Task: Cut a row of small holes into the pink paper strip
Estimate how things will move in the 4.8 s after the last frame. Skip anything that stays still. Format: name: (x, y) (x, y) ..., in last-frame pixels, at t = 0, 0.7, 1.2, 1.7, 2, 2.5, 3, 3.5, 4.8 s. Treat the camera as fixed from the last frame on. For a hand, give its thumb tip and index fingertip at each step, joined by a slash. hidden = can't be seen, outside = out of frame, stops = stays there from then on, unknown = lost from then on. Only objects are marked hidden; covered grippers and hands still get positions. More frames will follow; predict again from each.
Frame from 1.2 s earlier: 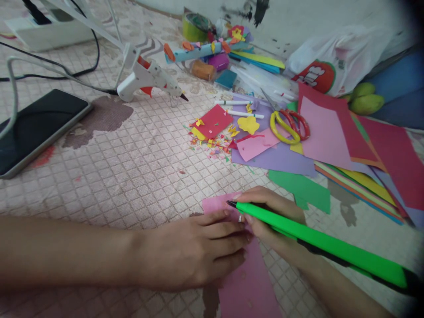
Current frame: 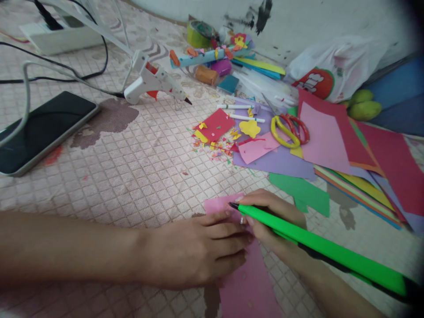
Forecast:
green and black utility knife: (321, 246) (325, 250) (322, 248) (322, 248) (322, 248) (323, 249) (322, 248) (344, 245) (414, 253)
left hand: (231, 274)/(249, 257) (230, 273)/(249, 256) (231, 273)/(248, 255) (231, 273)/(249, 256) (231, 273)/(249, 257) (231, 273)/(248, 256) (231, 272)/(249, 256) (235, 277)/(251, 256) (236, 209)/(242, 212)
right hand: (248, 211)/(240, 207) (250, 211)/(243, 207) (250, 209)/(242, 208) (249, 210)/(241, 208) (250, 209)/(241, 208) (249, 210)/(242, 208) (250, 211)/(241, 208) (270, 208)/(266, 199) (326, 205)/(327, 189)

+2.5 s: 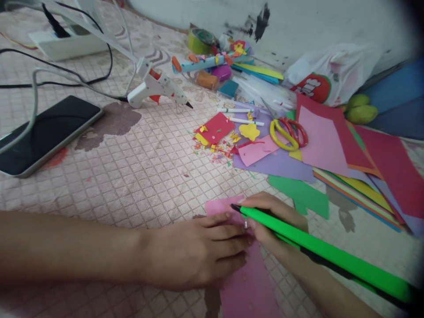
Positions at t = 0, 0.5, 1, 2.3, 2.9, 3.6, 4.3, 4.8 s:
pink paper strip with holes: (246, 276) (246, 276) (250, 274) (250, 271) (261, 260) (239, 260) (234, 263) (234, 262)
green and black utility knife: (322, 250) (321, 249) (342, 245) (409, 253) (420, 260) (311, 265) (293, 261) (293, 260)
left hand: (231, 275)/(249, 258) (232, 274)/(250, 258) (235, 279)/(251, 257) (236, 211)/(243, 214) (230, 206)/(232, 208) (206, 221)/(216, 209) stops
right hand: (250, 212)/(242, 209) (250, 212)/(242, 209) (270, 209)/(266, 200) (325, 206)/(325, 191) (328, 212)/(329, 197) (232, 222)/(221, 219) (228, 222)/(215, 219) (227, 222)/(216, 218)

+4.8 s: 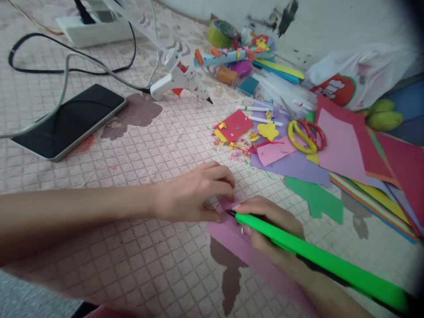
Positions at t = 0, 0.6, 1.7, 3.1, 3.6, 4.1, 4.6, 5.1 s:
pink paper strip with holes: (253, 256) (254, 258) (254, 258) (255, 257) (264, 249) (261, 251) (264, 253) (260, 246)
green and black utility knife: (318, 259) (321, 263) (321, 260) (323, 262) (347, 253) (347, 250) (355, 247) (358, 264)
left hand: (223, 218)/(234, 206) (224, 219)/(234, 207) (224, 218)/(234, 207) (225, 217)/(235, 207) (225, 223)/(237, 201) (231, 209)/(235, 201) (229, 209)/(233, 201) (227, 201)/(234, 200)
right hand: (245, 218)/(236, 214) (247, 220)/(238, 215) (248, 219)/(241, 215) (250, 219)/(241, 214) (274, 217)/(272, 209) (277, 216)/(275, 207) (292, 215)/(289, 204) (281, 223)/(278, 218)

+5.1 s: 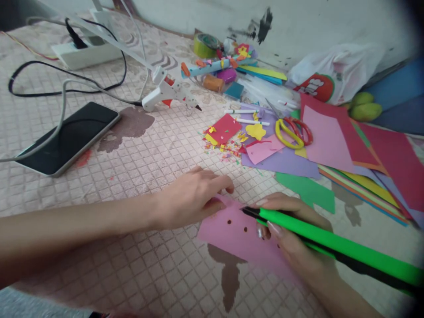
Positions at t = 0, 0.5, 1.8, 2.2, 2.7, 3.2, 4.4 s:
pink paper strip with holes: (253, 240) (241, 205) (238, 211) stops
green and black utility knife: (333, 245) (320, 244) (286, 235) (285, 235) (285, 235) (287, 237) (291, 247)
left hand: (220, 200)/(227, 200) (207, 200)/(212, 204) (203, 215)/(215, 198) stops
right hand: (268, 216)/(264, 211) (257, 217)/(249, 214) (228, 210)/(217, 208) (227, 212)/(216, 208) (228, 211)/(215, 209) (229, 210)/(218, 208) (231, 215)/(221, 209)

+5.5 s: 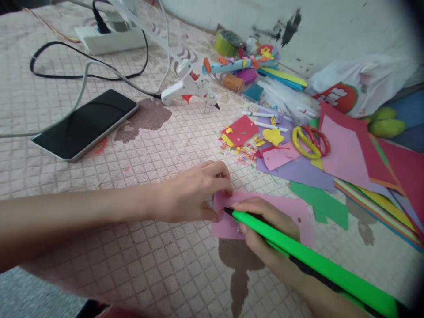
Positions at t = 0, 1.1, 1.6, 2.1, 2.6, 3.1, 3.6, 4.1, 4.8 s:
pink paper strip with holes: (255, 216) (254, 218) (258, 224) (256, 213) (256, 213) (255, 213) (254, 212) (254, 218) (264, 222)
green and black utility knife: (311, 262) (330, 254) (351, 261) (344, 295) (318, 298) (313, 294) (309, 294) (341, 290) (413, 282)
left hand: (216, 215)/(230, 201) (225, 197)/(230, 191) (227, 196)/(236, 196) (220, 216)/(221, 216) (220, 217)/(226, 219) (220, 216)/(227, 219) (217, 217)/(226, 218) (225, 216)/(231, 213) (233, 226)/(260, 229)
right hand: (245, 219)/(234, 212) (256, 217)/(251, 207) (267, 220)/(264, 207) (256, 236)/(248, 235) (243, 244)/(232, 238) (241, 243)/(231, 237) (240, 243)/(227, 239) (261, 240)/(256, 237) (316, 221)/(315, 207)

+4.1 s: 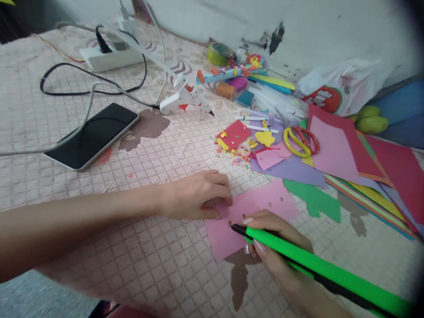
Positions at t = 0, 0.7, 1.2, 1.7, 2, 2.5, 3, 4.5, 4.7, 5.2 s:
pink paper strip with holes: (249, 215) (258, 218) (250, 221) (248, 221) (249, 221) (247, 207) (246, 208) stops
green and black utility knife: (321, 269) (388, 262) (393, 260) (352, 211) (349, 207) (380, 220) (325, 295) (315, 298) (312, 299) (309, 300)
left hand: (222, 215)/(228, 211) (230, 223)/(255, 225) (231, 230)/(244, 223) (230, 232)/(244, 224) (229, 232)/(247, 225) (228, 229)/(245, 214) (227, 230)/(246, 216) stops
right hand: (256, 234)/(249, 230) (306, 215)/(304, 201) (313, 207)/(311, 194) (295, 188)/(294, 179) (292, 186)/(291, 176) (302, 190)/(302, 175) (247, 246)/(238, 249) (247, 251)/(237, 250) stops

